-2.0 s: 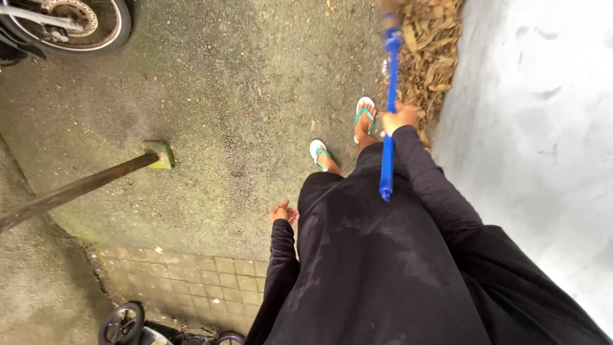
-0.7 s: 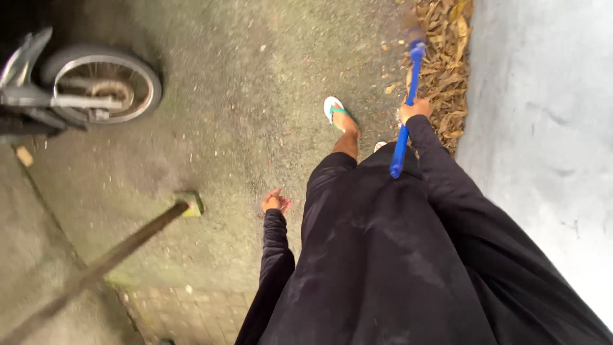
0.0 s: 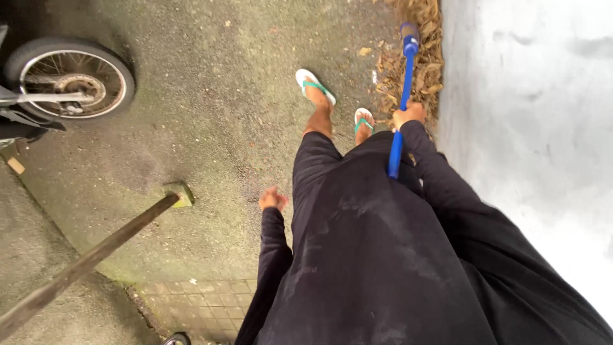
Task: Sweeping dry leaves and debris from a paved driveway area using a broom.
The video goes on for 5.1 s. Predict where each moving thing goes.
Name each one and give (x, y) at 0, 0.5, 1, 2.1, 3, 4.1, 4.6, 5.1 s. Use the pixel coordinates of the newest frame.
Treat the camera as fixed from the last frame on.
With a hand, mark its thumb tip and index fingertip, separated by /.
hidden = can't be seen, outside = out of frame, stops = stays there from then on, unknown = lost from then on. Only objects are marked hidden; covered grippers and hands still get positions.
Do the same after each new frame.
blue-handled broom: (406, 91) (388, 135) (387, 197) (410, 210) (366, 109) (322, 116) (331, 122) (346, 206)
pile of dry leaves: (416, 62) (422, 104) (410, 158) (422, 145) (402, 59) (362, 25) (378, 18) (378, 18)
left hand: (276, 185)/(277, 186) (284, 208)/(285, 210) (303, 243)/(303, 242) (418, 246)/(412, 251) (357, 135)/(345, 142) (252, 169)/(240, 156) (288, 170)/(274, 164) (301, 243)/(302, 245)
right hand: (400, 108)/(404, 102) (382, 148)/(387, 139) (389, 211)/(396, 197) (398, 186)/(397, 185) (359, 100)/(356, 105) (313, 109)/(321, 115) (318, 115)/(315, 114) (337, 182)/(344, 185)

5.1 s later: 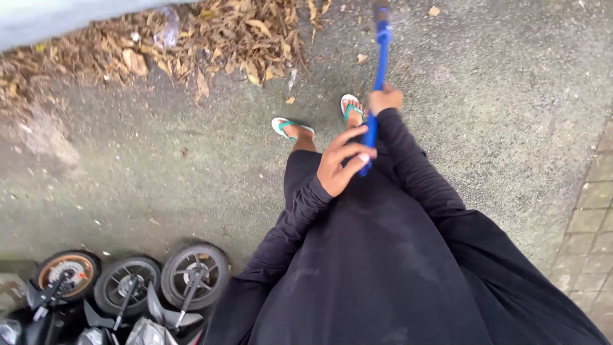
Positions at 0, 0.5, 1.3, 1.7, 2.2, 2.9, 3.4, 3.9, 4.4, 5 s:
blue-handled broom: (378, 84) (378, 75) (336, 54) (271, 79) (312, 84) (361, 117) (295, 142) (335, 158) (270, 171) (385, 163)
pile of dry leaves: (235, 40) (235, 40) (235, 40) (199, 47) (211, 50) (211, 50) (208, 63) (208, 43) stops
left hand: (365, 154)/(372, 154) (303, 169)/(302, 168) (287, 165)/(287, 160) (244, 156)/(245, 152) (229, 167)/(231, 165) (239, 187)/(239, 184) (232, 191)/(233, 188) (205, 195)/(207, 193) (202, 186)/(203, 182) (231, 201)/(226, 200)
right hand: (373, 90)/(383, 81) (366, 92)/(372, 90) (322, 60)/(320, 65) (270, 100)/(280, 85) (301, 98)/(311, 94) (350, 129)/(361, 118) (292, 161)/(300, 149) (330, 162)/(330, 161) (263, 185)/(279, 176) (374, 168)/(380, 165)

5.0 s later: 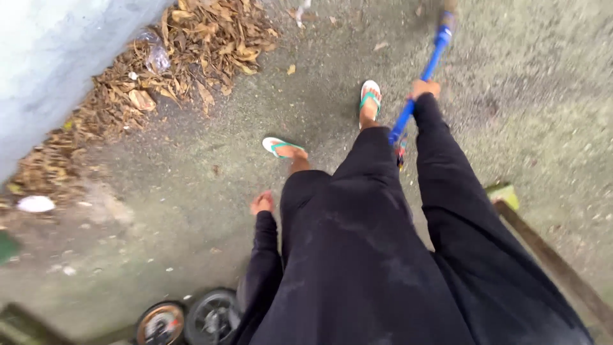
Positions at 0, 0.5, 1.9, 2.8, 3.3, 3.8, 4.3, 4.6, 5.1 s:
blue-handled broom: (427, 73) (390, 90) (183, 103) (234, 135) (222, 150) (208, 129) (146, 128) (143, 119) (238, 96)
pile of dry leaves: (201, 48) (201, 48) (180, 83) (175, 104) (165, 116) (134, 112) (124, 106) (122, 113) (147, 98)
left hand: (269, 185)/(264, 186) (285, 170)/(283, 166) (207, 138)/(215, 139) (236, 196)/(248, 191) (234, 195)/(243, 194) (207, 182)/(217, 185) (161, 163)/(170, 164) (138, 163)/(152, 164) (191, 160)/(202, 158)
right hand: (415, 85)/(422, 80) (385, 105)/(389, 99) (200, 114)/(202, 98) (247, 140)/(256, 124) (232, 162)/(236, 156) (214, 147)/(224, 133) (159, 138)/(168, 128) (172, 132)/(179, 116) (232, 111)/(245, 96)

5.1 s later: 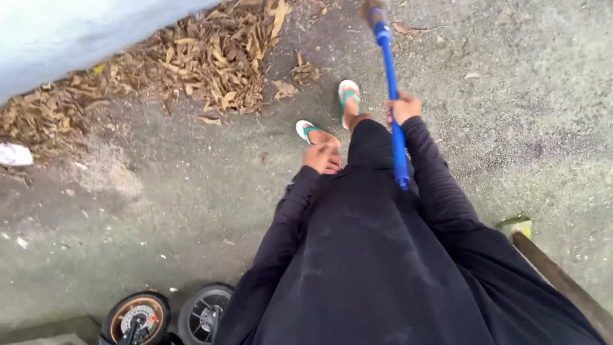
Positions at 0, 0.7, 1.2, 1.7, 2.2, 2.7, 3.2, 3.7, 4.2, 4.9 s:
blue-handled broom: (393, 91) (417, 80) (362, 66) (397, 43) (296, 77) (356, 65) (458, 36) outside (429, 50) (357, 110)
pile of dry leaves: (216, 62) (216, 62) (216, 62) (216, 62) (209, 66) (214, 62) (214, 62) (214, 62) (214, 62) (241, 101)
left hand: (334, 144)/(332, 144) (332, 151)/(331, 149) (339, 175)/(338, 172) (321, 193)/(322, 190) (255, 183)/(255, 180) (240, 149)/(243, 146) (257, 123)/(258, 126) (340, 153)/(336, 153) (360, 162)/(357, 160) (354, 166)/(359, 166)
right hand: (385, 105)/(395, 93) (417, 96)/(419, 88) (371, 65)/(358, 80) (391, 59)/(390, 58) (299, 82)/(303, 79) (350, 77)/(362, 68) (444, 46)/(454, 43) (474, 11)/(473, 9) (434, 69)/(433, 58) (358, 125)/(361, 108)

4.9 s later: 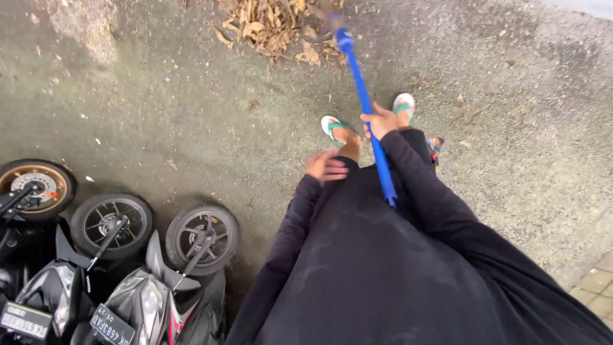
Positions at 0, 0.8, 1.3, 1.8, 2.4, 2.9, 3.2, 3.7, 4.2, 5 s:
blue-handled broom: (366, 103) (350, 93) (283, 68) (210, 47) (250, 100) (260, 114) (201, 81) (223, 77) (293, 70) (301, 17)
pile of dry leaves: (268, 24) (265, 33) (234, 4) outside (179, 23) (155, 16) (137, 1) outside stops
left hand: (334, 150)/(337, 155) (345, 132)/(348, 139) (268, 103)/(269, 111) (186, 92)/(190, 107) (238, 139)/(245, 141) (221, 149)/(227, 153) (172, 134)/(181, 138) (189, 105)/(194, 111) (201, 86)/(216, 103) (251, 57)/(257, 68)
right hand: (360, 117)/(370, 105) (341, 98)/(344, 106) (282, 79)/(287, 85) (222, 64)/(232, 59) (256, 109)/(263, 112) (255, 123)/(271, 122) (204, 102)/(216, 97) (232, 85)/(232, 88) (277, 77)/(284, 77) (295, 45)/(299, 41)

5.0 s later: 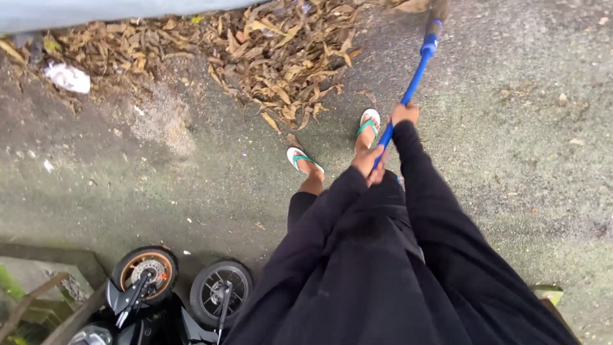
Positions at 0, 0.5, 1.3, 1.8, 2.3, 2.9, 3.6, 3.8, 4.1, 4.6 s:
blue-handled broom: (413, 86) (288, 115) (327, 124) (341, 155) (326, 177) (315, 196) (333, 194) (346, 207) (394, 239) (519, 240)
pile of dry leaves: (283, 58) (278, 67) (234, 73) (220, 83) (220, 83) (220, 83) (236, 78) (240, 71) stops
crumpled clear plastic wrapper: (305, 7) (235, 53) (186, 103) stops
left hand: (383, 147)/(386, 154) (293, 172)/(301, 175) (253, 203)/(257, 199) (268, 208)/(272, 204) (267, 209)/(271, 207) (259, 204)/(261, 203) (275, 215)/(278, 213) (286, 208)/(288, 207) (282, 197)/(284, 194) (318, 204)/(314, 199)
right hand: (397, 106)/(397, 101) (289, 126)/(295, 121) (325, 136)/(330, 131) (332, 167)/(343, 157) (318, 195)/(327, 183) (305, 217)/(317, 206) (330, 215)/(338, 207) (337, 229)/(346, 217) (379, 247)/(391, 240) (502, 241)/(509, 241)

